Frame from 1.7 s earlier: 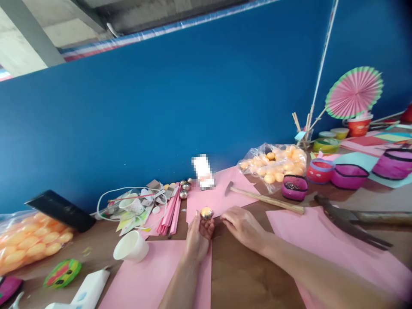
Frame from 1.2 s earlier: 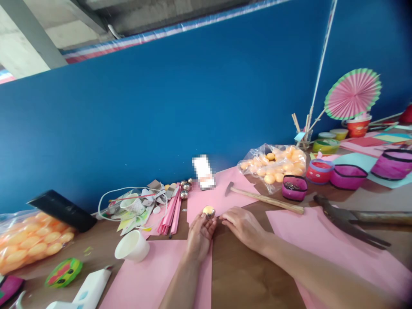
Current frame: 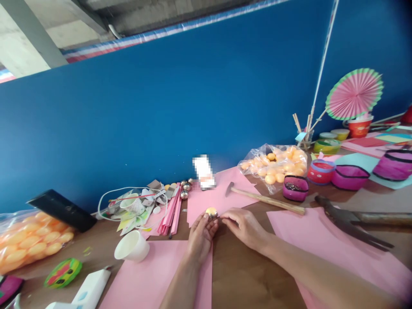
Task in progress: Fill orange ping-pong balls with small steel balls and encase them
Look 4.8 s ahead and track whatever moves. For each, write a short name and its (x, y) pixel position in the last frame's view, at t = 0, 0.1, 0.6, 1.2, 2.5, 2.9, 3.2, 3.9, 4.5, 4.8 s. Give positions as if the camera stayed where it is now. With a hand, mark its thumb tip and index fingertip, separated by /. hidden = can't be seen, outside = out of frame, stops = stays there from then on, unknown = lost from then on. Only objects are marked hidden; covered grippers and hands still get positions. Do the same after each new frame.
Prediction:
left hand: (208, 215)/(209, 211) (208, 215)/(209, 211) (209, 215)/(210, 211) (209, 215)/(210, 211) (213, 218)/(212, 208) stops

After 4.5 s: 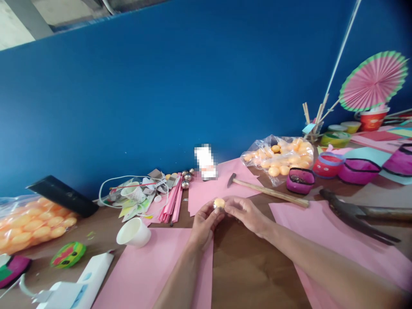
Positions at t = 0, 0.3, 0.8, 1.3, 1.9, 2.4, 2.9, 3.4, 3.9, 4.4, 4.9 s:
left hand: (218, 210)/(217, 198) (218, 210)/(217, 199) (218, 210)/(216, 198) (219, 211)/(217, 199) (220, 212)/(216, 197) (219, 209)/(221, 200) (220, 211)/(221, 201) (219, 210)/(220, 202) (219, 209)/(217, 198) (223, 212)/(216, 197) (225, 215)/(221, 203)
right hand: (226, 208)/(225, 211) (226, 207)/(225, 211) (226, 207)/(224, 211) (226, 207)/(227, 209) (226, 208)/(224, 202) (225, 207)/(221, 200) (224, 212)/(222, 204) (223, 212)/(220, 202) (226, 208)/(222, 197) (225, 207)/(221, 204) (224, 214)/(226, 205)

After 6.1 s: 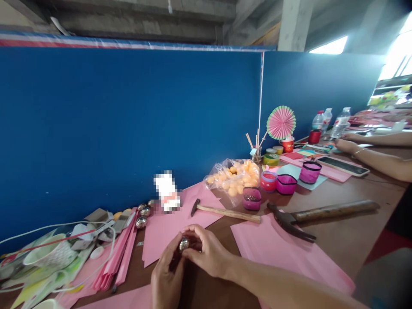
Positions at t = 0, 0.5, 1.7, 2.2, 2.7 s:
right hand: (184, 255)/(184, 231) (187, 251)/(183, 232) (185, 256)/(180, 251) (184, 255)/(182, 241) (183, 259)/(182, 240)

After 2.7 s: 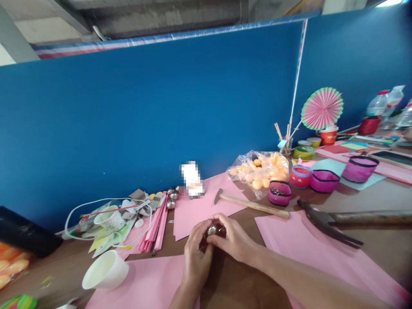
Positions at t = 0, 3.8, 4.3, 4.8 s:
orange ping-pong ball in a shiny steel half-shell: (212, 230) (208, 228) (209, 230) (202, 229)
left hand: (209, 238)/(212, 222) (214, 232)/(206, 222) (214, 233)/(206, 222) (209, 231)/(203, 219)

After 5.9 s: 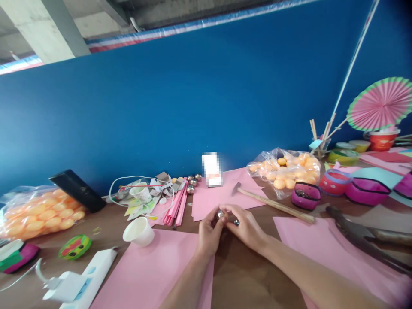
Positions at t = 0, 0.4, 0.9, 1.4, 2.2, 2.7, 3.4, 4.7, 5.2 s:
left hand: (224, 217)/(221, 204) (221, 216)/(219, 202) (219, 214)/(221, 204) (220, 214)/(227, 210) (222, 216)/(229, 213) (219, 215)/(227, 213) (219, 216)/(221, 207) (220, 216)/(222, 209) (211, 209)/(214, 203)
right hand: (228, 221)/(222, 208) (229, 221)/(220, 208) (227, 222)/(221, 210) (225, 222)/(223, 206) (226, 223)/(220, 208) (226, 222)/(221, 208) (228, 221)/(220, 210) (228, 222)/(221, 209) (238, 207)/(235, 209)

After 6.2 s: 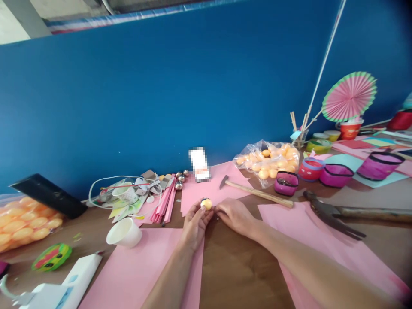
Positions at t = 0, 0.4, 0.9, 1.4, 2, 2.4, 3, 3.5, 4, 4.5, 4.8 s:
right hand: (220, 212)/(219, 214) (221, 203)/(218, 207) (219, 203)/(218, 204) (220, 201)/(219, 204) (216, 206)/(217, 209) stops

